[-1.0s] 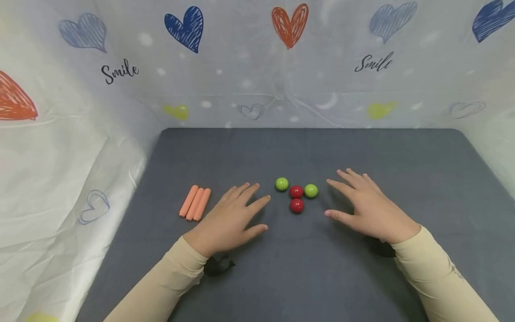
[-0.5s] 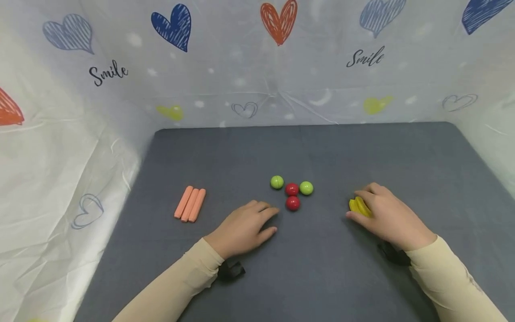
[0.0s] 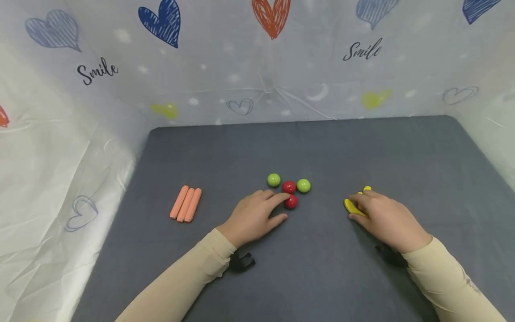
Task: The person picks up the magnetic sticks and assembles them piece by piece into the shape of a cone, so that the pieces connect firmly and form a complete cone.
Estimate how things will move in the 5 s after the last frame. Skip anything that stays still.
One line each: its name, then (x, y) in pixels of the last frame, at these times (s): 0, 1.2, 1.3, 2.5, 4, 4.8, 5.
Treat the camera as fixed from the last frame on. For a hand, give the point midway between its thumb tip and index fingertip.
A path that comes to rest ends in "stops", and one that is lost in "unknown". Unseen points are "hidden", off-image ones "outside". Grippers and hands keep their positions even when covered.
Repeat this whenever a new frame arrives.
red magnetic ball: (291, 202) (293, 207) (294, 208) (290, 215) (299, 222) (304, 227) (306, 228)
curved yellow magnetic stick: (352, 207) (308, 219) (309, 220) (303, 230) (295, 246) (285, 241) (284, 236)
left hand: (287, 207) (290, 208) (289, 210) (291, 216) (290, 221) (292, 223) (294, 224)
right hand: (349, 212) (302, 223) (303, 224) (296, 234) (298, 226) (300, 232) (303, 235)

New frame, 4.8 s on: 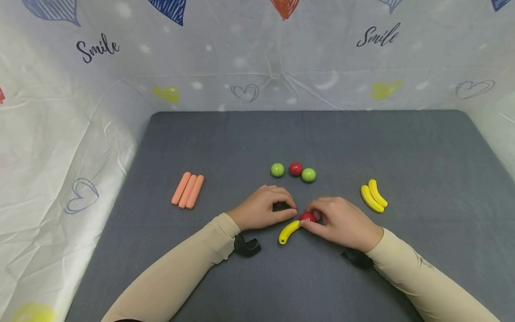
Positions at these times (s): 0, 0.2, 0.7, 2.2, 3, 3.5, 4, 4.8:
red magnetic ball: (307, 218) (309, 219) (309, 223) (309, 215) (308, 216) (308, 216) (301, 224) (292, 226)
curved yellow magnetic stick: (287, 231) (287, 226) (288, 218) (287, 214) (288, 214) (288, 214) (287, 219) hidden
curved yellow magnetic stick: (369, 199) (369, 199) (369, 199) (362, 196) (330, 204) (325, 204) (321, 217) (314, 225)
left hand: (295, 214) (297, 214) (296, 225) (294, 220) (294, 221) (294, 221) (289, 218) (292, 217)
right hand: (303, 223) (306, 225) (307, 222) (358, 198) (328, 198) (325, 197) (323, 211) (318, 221)

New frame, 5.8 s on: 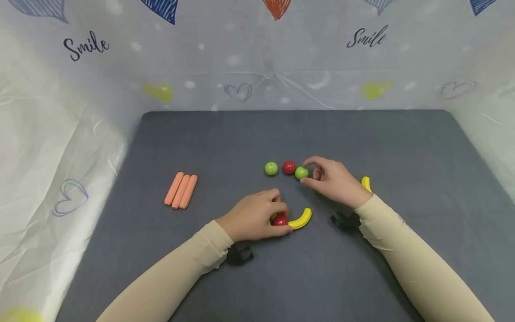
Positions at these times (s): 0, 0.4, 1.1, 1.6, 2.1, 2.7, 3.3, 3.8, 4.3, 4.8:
red magnetic ball: (280, 221) (278, 222) (277, 222) (274, 217) stops
green magnetic ball: (302, 173) (304, 178) (307, 205) (311, 217) (311, 220) (311, 220) (311, 220) (311, 220) (311, 220) (309, 224)
curved yellow magnetic stick: (302, 221) (301, 222) (298, 224) (294, 229) stops
curved yellow magnetic stick: (366, 184) (366, 184) (366, 184) (366, 184) (367, 189) (367, 192) (346, 200) (327, 202) (322, 206) (320, 208)
right hand: (301, 176) (298, 179) (302, 209) (307, 222) (326, 200) (359, 188) (338, 193) (325, 193) (318, 195) (316, 197)

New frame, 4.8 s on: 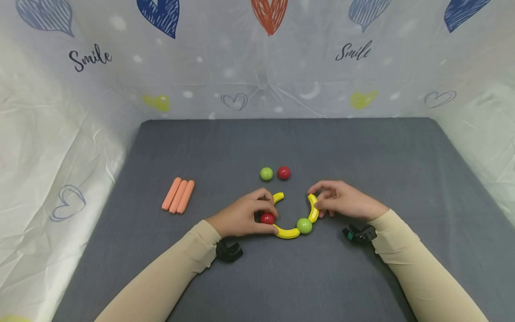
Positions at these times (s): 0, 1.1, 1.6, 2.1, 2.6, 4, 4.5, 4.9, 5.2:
red magnetic ball: (267, 218) (258, 214) (257, 213) (257, 211) (257, 209) (260, 208) stops
red magnetic ball: (284, 173) (284, 173) (284, 173) (285, 177) (294, 191) (298, 206) (293, 208) stops
green magnetic ball: (304, 226) (287, 234) (287, 234) (288, 236) (288, 236) (283, 240) stops
curved yellow magnetic stick: (286, 233) (267, 234) stops
curved yellow magnetic stick: (314, 208) (300, 219) (301, 220) (302, 222) (302, 223) (299, 228) stops
left hand: (276, 228) (275, 216) (275, 214) (273, 213) (273, 201) stops
right hand: (310, 201) (296, 209) (289, 174) (284, 177) (294, 193) (297, 207) (293, 210) (296, 215) (298, 212)

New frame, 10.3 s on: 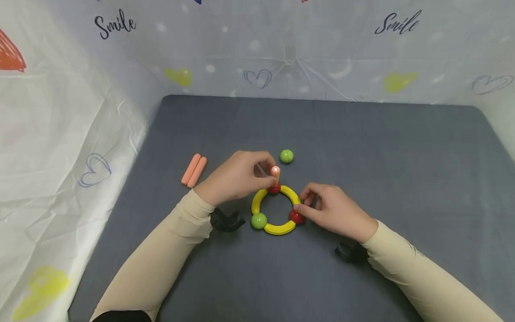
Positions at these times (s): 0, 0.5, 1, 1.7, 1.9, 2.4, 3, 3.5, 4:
red magnetic ball: (274, 189) (274, 189) (281, 188) (304, 187) (308, 189) (309, 190) (309, 192) (308, 193) (305, 199)
red magnetic ball: (297, 216) (299, 216) (300, 219) (311, 225) (311, 226) (307, 228) (299, 227) (286, 223) (276, 222)
green magnetic ball: (258, 221) (259, 221) (261, 218) (274, 207) (276, 204) (274, 202) (272, 196) (271, 187) (270, 186)
curved yellow magnetic stick: (291, 194) (290, 194) (296, 196) (316, 205) (319, 208) (317, 210) (314, 211) (305, 215) (297, 218)
curved yellow magnetic stick: (257, 200) (257, 200) (262, 196) (284, 188) (288, 188) (288, 187) stops
curved yellow magnetic stick: (279, 230) (280, 229) (280, 230) (288, 226) (287, 225) (285, 224) (278, 219) (269, 210) (263, 205)
straight pink magnetic stick: (275, 176) (277, 176) (283, 176) (310, 177) (314, 178) (315, 180) (315, 181) (312, 184) (308, 189)
straight pink magnetic stick: (197, 173) (197, 173) (197, 173) hidden hidden hidden (248, 168) (268, 165) (275, 167)
left hand: (275, 181) (275, 181) (260, 173) (200, 166) (199, 165) (203, 165) (247, 171) (265, 168) (270, 176)
right hand: (295, 208) (281, 191) (292, 194) (313, 198) (316, 201) (309, 195) (308, 196) (306, 198) (302, 203)

